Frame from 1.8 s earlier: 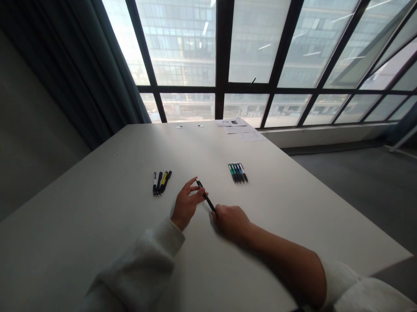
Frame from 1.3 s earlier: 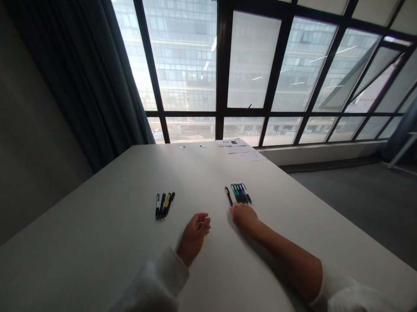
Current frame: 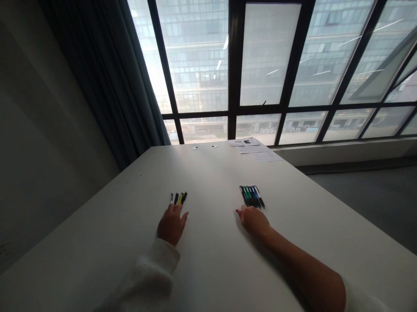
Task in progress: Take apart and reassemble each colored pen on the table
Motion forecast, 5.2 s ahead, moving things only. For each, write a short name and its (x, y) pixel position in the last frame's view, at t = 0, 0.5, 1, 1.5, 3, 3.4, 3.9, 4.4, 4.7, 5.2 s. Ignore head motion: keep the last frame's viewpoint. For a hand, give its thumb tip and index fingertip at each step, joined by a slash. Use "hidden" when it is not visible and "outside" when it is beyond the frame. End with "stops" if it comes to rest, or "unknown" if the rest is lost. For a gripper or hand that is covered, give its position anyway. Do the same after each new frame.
black pen (barrel): (184, 199) (186, 201) (212, 202) (227, 177) (227, 195) (209, 193) (232, 207) stops
small metal pen tip: hidden hidden hidden (196, 181) (194, 197) (178, 178) (211, 192) (239, 204) stops
left hand: (187, 211)/(186, 208) (183, 213)/(186, 210) (203, 210)/(203, 207) (194, 185)/(186, 182) (189, 190)/(192, 215) (190, 185)/(192, 183) (232, 217)/(238, 200) (231, 220)/(237, 208) stops
right hand: (239, 210)/(243, 214) (233, 214)/(237, 220) (233, 202)/(234, 192) (257, 181)/(263, 172) (267, 186)/(265, 211) (236, 213)/(242, 225) (241, 207)/(242, 220) (237, 212)/(233, 208) stops

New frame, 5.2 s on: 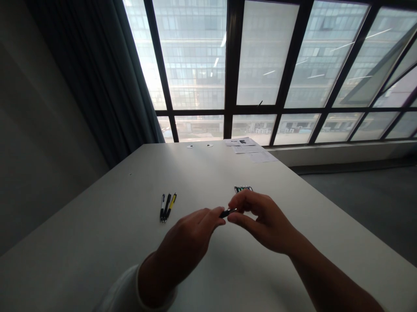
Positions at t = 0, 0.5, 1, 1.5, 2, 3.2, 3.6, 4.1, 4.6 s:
black pen (barrel): (224, 214) (224, 215) (223, 215) (215, 223) stops
small metal pen tip: (233, 211) (232, 212) (231, 213) (231, 214) hidden (249, 225) stops
left hand: (224, 225)/(228, 215) (224, 225)/(229, 217) (222, 222)/(229, 217) (222, 220)/(222, 228) (219, 219)/(218, 227) (223, 217)/(218, 228) (224, 216)/(219, 228) (224, 216)/(217, 230) (225, 218)/(216, 231)
right hand: (229, 219)/(230, 213) (235, 218)/(233, 216) (231, 218)/(228, 218) (230, 221)/(228, 216) (248, 228)/(248, 226) (236, 220)/(234, 215) (229, 218)/(228, 213) (258, 223)/(261, 225) (257, 234)/(260, 237)

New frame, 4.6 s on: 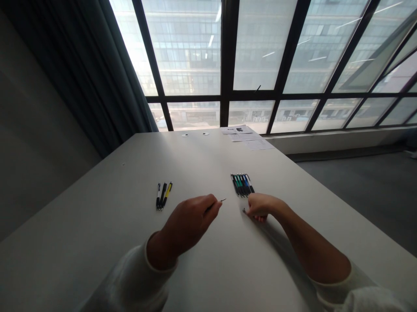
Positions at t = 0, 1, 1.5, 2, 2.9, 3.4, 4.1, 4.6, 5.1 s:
black pen (barrel): (210, 208) (207, 204) (205, 202) (205, 230) (226, 236) stops
thin ink refill: (223, 200) (241, 181) (240, 230) (238, 222) (241, 223) (241, 223) (239, 226) stops
left hand: (220, 204)/(212, 216) (220, 198)/(219, 212) (216, 197)/(218, 205) (215, 200)/(212, 210) (227, 213)/(224, 216) (214, 205)/(210, 212) (215, 208)/(209, 218) (217, 211)/(210, 220) (222, 214)/(211, 220)
right hand: (252, 218)/(255, 220) (247, 173)/(247, 176) (233, 219)/(239, 223) (240, 231)/(246, 235) (240, 228)/(242, 231) (246, 213)/(252, 224) (240, 225)/(246, 234) (252, 199)/(263, 209) (249, 203)/(261, 212)

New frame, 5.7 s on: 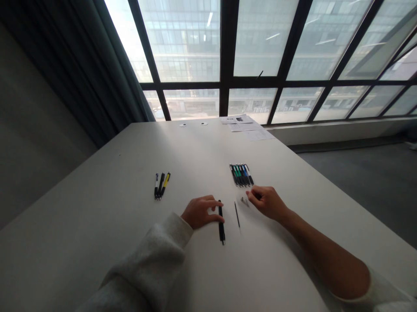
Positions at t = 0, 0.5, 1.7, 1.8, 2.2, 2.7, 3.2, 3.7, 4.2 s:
black pen (barrel): (222, 223) (222, 223) (221, 221) (218, 221) (213, 204) (223, 198) (230, 197) (230, 193) (231, 193)
thin ink refill: (237, 215) (237, 215) (237, 215) (237, 214) (235, 221) (256, 173) (259, 165) (240, 182) hidden
left hand: (225, 222)/(222, 206) (226, 220)/(224, 208) (226, 208)/(214, 212) (224, 208)/(215, 213) (214, 190)/(216, 200) (225, 195)/(227, 196) (228, 197)/(230, 200) (228, 195)/(230, 196) (229, 194)/(229, 195)
right hand: (247, 193)/(258, 201) (247, 193)/(257, 203) (236, 216)/(246, 219) (235, 219)/(244, 220) (245, 226)/(245, 229) (251, 182)/(251, 181) (252, 173)/(252, 175) (240, 191)/(240, 185) (242, 189)/(243, 191)

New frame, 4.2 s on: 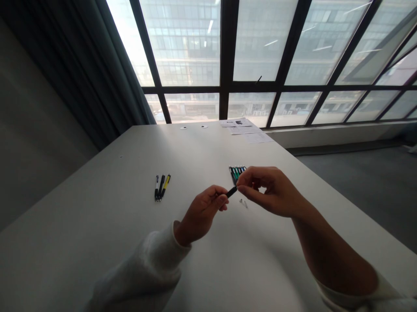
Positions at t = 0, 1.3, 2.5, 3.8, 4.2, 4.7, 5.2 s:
black pen (barrel): (229, 194) (222, 197) (231, 212) (228, 210) (226, 207) (231, 196) (232, 196)
small metal pen tip: (241, 201) (241, 201) (241, 201) (241, 201) (242, 197) (243, 187) (242, 188)
small pen spring: (246, 205) hidden (243, 193) (235, 190) (234, 187) hidden hidden
left hand: (228, 195)/(228, 196) (224, 191)/(225, 193) (229, 208)/(234, 210) (227, 205)/(232, 207) (226, 201)/(230, 203) (231, 198)/(230, 201) (231, 198)/(230, 202)
right hand: (240, 190)/(241, 192) (246, 208)/(249, 209) (246, 193)/(247, 190) (243, 211)/(238, 198) (238, 201)/(238, 201) (244, 191)/(244, 184) (242, 195)/(239, 189)

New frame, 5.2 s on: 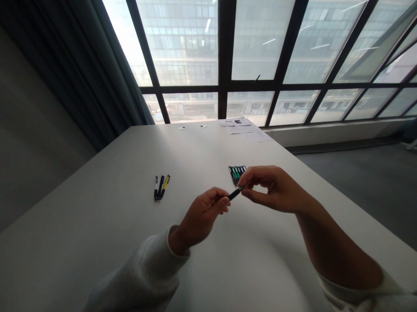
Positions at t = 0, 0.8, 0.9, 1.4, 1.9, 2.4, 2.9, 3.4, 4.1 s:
black pen (barrel): (232, 196) (223, 193) (223, 192) (217, 190) (200, 185) (206, 202) (203, 195) (215, 188) (226, 177)
small metal pen tip: (242, 188) (235, 189) hidden hidden hidden (217, 242) (209, 216) hidden hidden
left hand: (231, 198)/(230, 201) (221, 194)/(224, 195) (221, 194)/(223, 195) (216, 194)/(218, 191) (205, 184)/(199, 171) (209, 188)/(197, 162) (211, 189)/(199, 167) (212, 192)/(202, 177) (213, 196)/(209, 192)
right hand: (243, 194)/(239, 189) (234, 193)/(241, 194) (233, 188)/(243, 198) (224, 192)/(234, 200) (214, 196)/(216, 212) (209, 209)/(204, 225) (206, 219)/(211, 219) (219, 201)/(222, 204) (227, 185)/(230, 188)

